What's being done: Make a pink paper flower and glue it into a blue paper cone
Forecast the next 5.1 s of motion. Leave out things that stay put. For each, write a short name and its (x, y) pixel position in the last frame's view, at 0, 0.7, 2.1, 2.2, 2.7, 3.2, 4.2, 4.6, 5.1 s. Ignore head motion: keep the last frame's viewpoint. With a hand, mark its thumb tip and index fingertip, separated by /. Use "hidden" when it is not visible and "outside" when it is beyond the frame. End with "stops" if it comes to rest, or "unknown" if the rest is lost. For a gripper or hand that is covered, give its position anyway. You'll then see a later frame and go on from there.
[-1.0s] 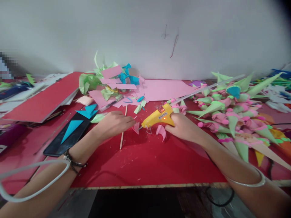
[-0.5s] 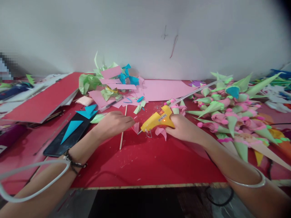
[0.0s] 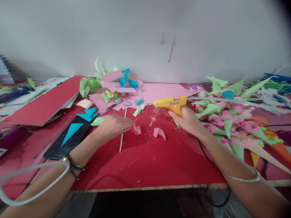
yellow hot glue gun: (172, 104) (169, 108) stops
pink paper flower: (136, 130) (142, 138) (146, 138) (146, 138) (146, 138) (147, 137) (146, 141) (147, 142) (148, 143)
left hand: (132, 127)/(133, 126) (137, 135)/(139, 137) (138, 138)/(139, 138) (139, 138)/(139, 138) (138, 137)/(139, 138) (138, 138)/(139, 138) (139, 136)/(139, 135) (141, 140)/(140, 141) (142, 141)/(142, 141)
right hand: (170, 113)/(172, 111) (170, 119)/(176, 113) (155, 135)/(156, 134) (154, 136)/(155, 134) (155, 137)/(148, 130) (154, 132)/(155, 134) (152, 137)/(153, 136) (152, 138)/(153, 137) (152, 138)/(151, 137)

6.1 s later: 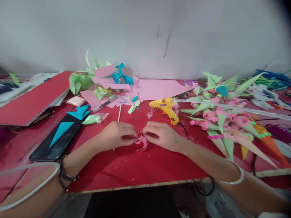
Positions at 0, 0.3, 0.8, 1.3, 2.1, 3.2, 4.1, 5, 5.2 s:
pink paper flower: (142, 142) (142, 143) (141, 144) (141, 145) (140, 144) (141, 137) stops

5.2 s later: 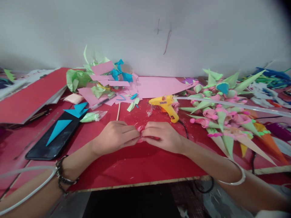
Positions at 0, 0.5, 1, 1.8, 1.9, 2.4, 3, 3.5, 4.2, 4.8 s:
pink paper flower: (140, 134) (141, 137) (142, 139) (145, 137) (146, 137) (146, 134) (145, 133) (143, 132) (143, 135) (142, 136)
left hand: (139, 139)/(136, 138) (138, 138)/(136, 138) (136, 136)/(137, 136) (138, 141)/(140, 135) (138, 140)/(141, 135) (138, 137)/(140, 134) (130, 126)/(130, 124) (120, 117)/(118, 116) (82, 101)/(78, 103) (84, 104)/(79, 103)
right hand: (144, 140)/(142, 140) (144, 139)/(143, 141) (143, 151)/(136, 129) (142, 147)/(141, 135) (142, 145)/(142, 135) (144, 140)/(139, 130) (144, 141)/(139, 129) (144, 142)/(138, 126) (143, 149)/(139, 131) (154, 122)/(163, 126)

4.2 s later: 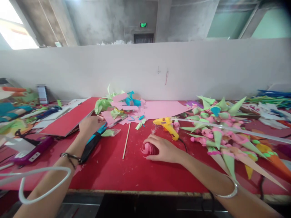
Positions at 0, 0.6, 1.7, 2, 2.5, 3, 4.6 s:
blue paper cone: (103, 124) (103, 123) (131, 139) stops
long blue paper cone: (91, 139) hidden (88, 137) (95, 139) (104, 141) stops
blue paper cone: (98, 129) (98, 129) (98, 129) (96, 129) (99, 129) (109, 130) (109, 130)
black smartphone: (91, 146) (91, 146) (91, 146) (91, 146) (83, 154) (83, 154) (84, 145)
left hand: (106, 121)/(102, 122) (106, 123)/(103, 122) (89, 137)/(87, 131) (112, 135)/(111, 127) (98, 134)/(100, 128) (100, 134)/(104, 126) (81, 138)/(82, 132)
right hand: (147, 159)/(144, 145) (156, 137)/(164, 142) (166, 132)/(168, 130) (166, 133)/(167, 131) stops

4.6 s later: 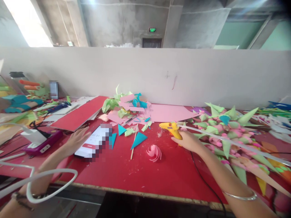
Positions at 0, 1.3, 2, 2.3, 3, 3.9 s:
blue paper cone: (139, 139) (143, 136) (145, 134) (145, 133) (143, 131) (140, 122)
left hand: (90, 134)/(91, 128) (144, 138)/(143, 132) (143, 137)/(144, 130) (143, 136)/(143, 130) (143, 134)/(141, 125) (138, 122)/(137, 116)

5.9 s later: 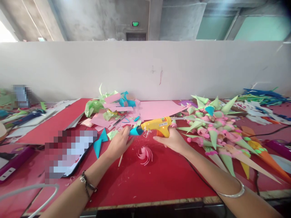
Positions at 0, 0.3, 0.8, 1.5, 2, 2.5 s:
right hand: (155, 136)/(156, 133) (155, 138)/(156, 136) (156, 138)/(157, 136) (164, 135)/(162, 135) (159, 136)/(158, 131) (165, 135)/(161, 130)

